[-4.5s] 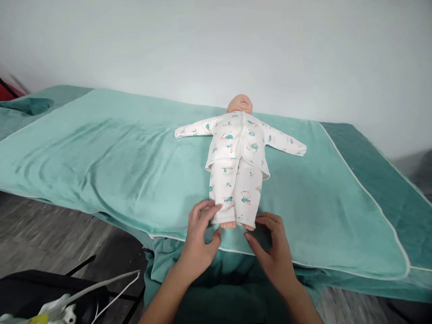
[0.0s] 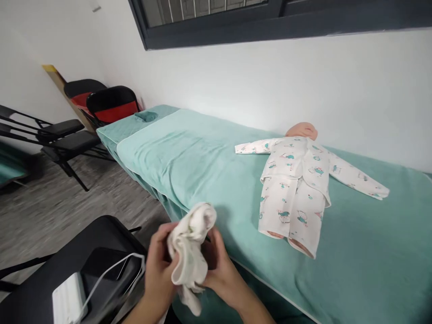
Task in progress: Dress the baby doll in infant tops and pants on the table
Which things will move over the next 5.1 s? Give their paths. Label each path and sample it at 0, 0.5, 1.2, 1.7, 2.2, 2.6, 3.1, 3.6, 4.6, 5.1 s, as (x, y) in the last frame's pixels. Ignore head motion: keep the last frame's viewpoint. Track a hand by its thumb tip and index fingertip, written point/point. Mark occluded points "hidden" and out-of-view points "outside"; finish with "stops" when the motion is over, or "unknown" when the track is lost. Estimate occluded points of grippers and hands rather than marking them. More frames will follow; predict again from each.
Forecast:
white baby top with teal print: (297, 161) (297, 161) (297, 161) (317, 150) (320, 148) (320, 150) (320, 150) (319, 151) (328, 146) (327, 146)
cream baby clothes with pale print: (191, 252) (280, 251) (416, 248) stops
left hand: (185, 242)/(178, 226) (237, 247)/(250, 232) (265, 178)/(269, 171) (302, 141)/(309, 140) (301, 143)/(311, 141) (302, 142)/(313, 141) (301, 143)/(314, 144) (302, 142)/(312, 143) (306, 151)/(306, 152) (306, 152)/(305, 152)

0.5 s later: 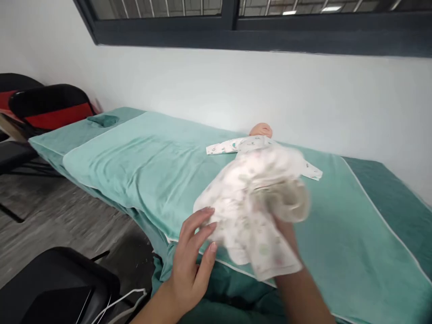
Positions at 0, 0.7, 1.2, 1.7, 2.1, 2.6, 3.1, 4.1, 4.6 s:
white baby top with teal print: (248, 145) (248, 145) (269, 143) (271, 141) (271, 143) (271, 143) (271, 144) (275, 139) (274, 139)
cream baby clothes with pale print: (249, 237) (338, 211) stops
left hand: (208, 244)/(217, 226) (232, 175)/(235, 168) (261, 138)/(266, 137) (260, 140)/(267, 138) (260, 139)/(269, 138) (260, 141)/(270, 141) (260, 140)/(268, 139) (263, 146)/(264, 147) (264, 147)/(263, 148)

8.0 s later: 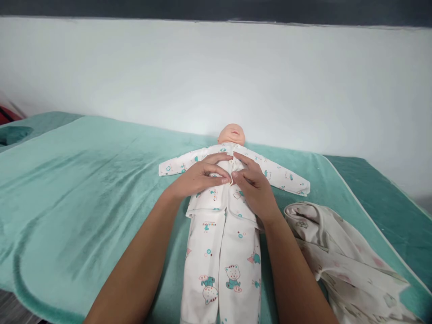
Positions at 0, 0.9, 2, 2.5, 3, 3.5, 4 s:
baby doll: (227, 192) (227, 192) (227, 192) (227, 192) (227, 192) (227, 192) (228, 183)
white baby top with teal print: (228, 183) (253, 172) (260, 176) (262, 196) (265, 181) (191, 183) (196, 182)
left hand: (229, 180)/(232, 182) (226, 171)/(225, 167) (169, 158)/(163, 150) (205, 158)/(213, 150) (190, 155)/(196, 151) stops

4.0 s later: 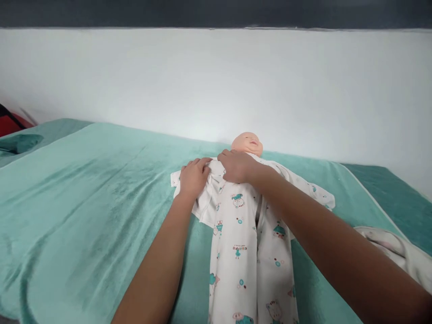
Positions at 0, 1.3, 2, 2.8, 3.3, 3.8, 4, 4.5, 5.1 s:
baby doll: (247, 198) (258, 201) (247, 198) (243, 182) (229, 183) (227, 181) (219, 180) (230, 183) (237, 188)
white baby top with teal print: (209, 193) (212, 197) (205, 194) (286, 207) (281, 203) (279, 205) (275, 203) (282, 205) (294, 208)
left hand: (205, 166)/(211, 160) (199, 171)/(203, 162) (189, 172)/(194, 165) (280, 184)/(279, 180) (266, 183)/(268, 174) (263, 169)/(266, 168) (257, 167)/(261, 162) (275, 174)/(277, 169) (233, 163)/(233, 157)
right hand: (228, 173)/(222, 166) (227, 162)/(222, 159) (280, 179)/(272, 166) (289, 178)/(283, 174) (299, 180)/(290, 177) (301, 182)/(293, 176) (303, 181)/(299, 175) (325, 176)/(327, 174) (267, 179)/(260, 166)

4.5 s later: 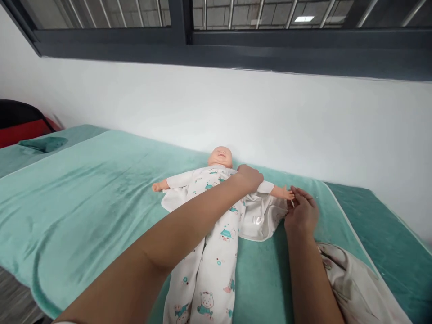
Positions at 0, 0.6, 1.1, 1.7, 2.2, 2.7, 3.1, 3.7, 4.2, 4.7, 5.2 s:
baby doll: (215, 192) (212, 200) stops
white baby pants with teal print: (209, 252) (209, 252) (197, 245) (196, 263) (200, 276) (196, 285) (194, 283) (193, 291) (191, 302) (192, 314) outside
left hand: (251, 187)/(255, 183) (212, 175)/(214, 170) (219, 180)/(214, 182) (223, 186)/(217, 190) (196, 204)/(188, 207) (188, 215)/(182, 219) (194, 231)/(187, 216) (188, 240)/(178, 238) (185, 262)/(173, 265) outside/(192, 267) outside/(178, 313)
right hand: (294, 192)/(298, 190) (239, 190)/(236, 179) (228, 195)/(232, 179) (220, 196)/(231, 200) (232, 225)/(241, 222) (235, 230)/(243, 238) (223, 241)/(233, 232) (228, 261)/(231, 257) (206, 286)/(227, 291) (194, 323)/(219, 291) outside

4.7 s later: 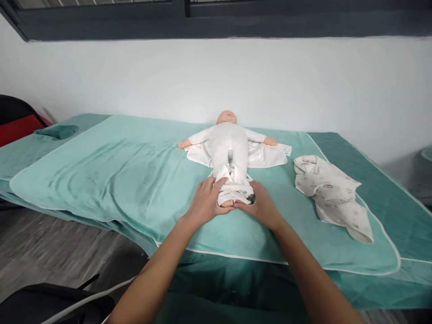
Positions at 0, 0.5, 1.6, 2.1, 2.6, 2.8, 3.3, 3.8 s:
white baby pants with teal print: (234, 191) (237, 201) (228, 173) (224, 178) (226, 211) (219, 204) (221, 184) (214, 201)
left hand: (231, 208)/(225, 180) (223, 207)/(225, 197) (164, 229)/(194, 184) (145, 183)/(151, 162) unknown
right hand: (234, 203)/(244, 190) (237, 208)/(250, 220) (237, 180)/(252, 163) (223, 137)/(216, 130) unknown

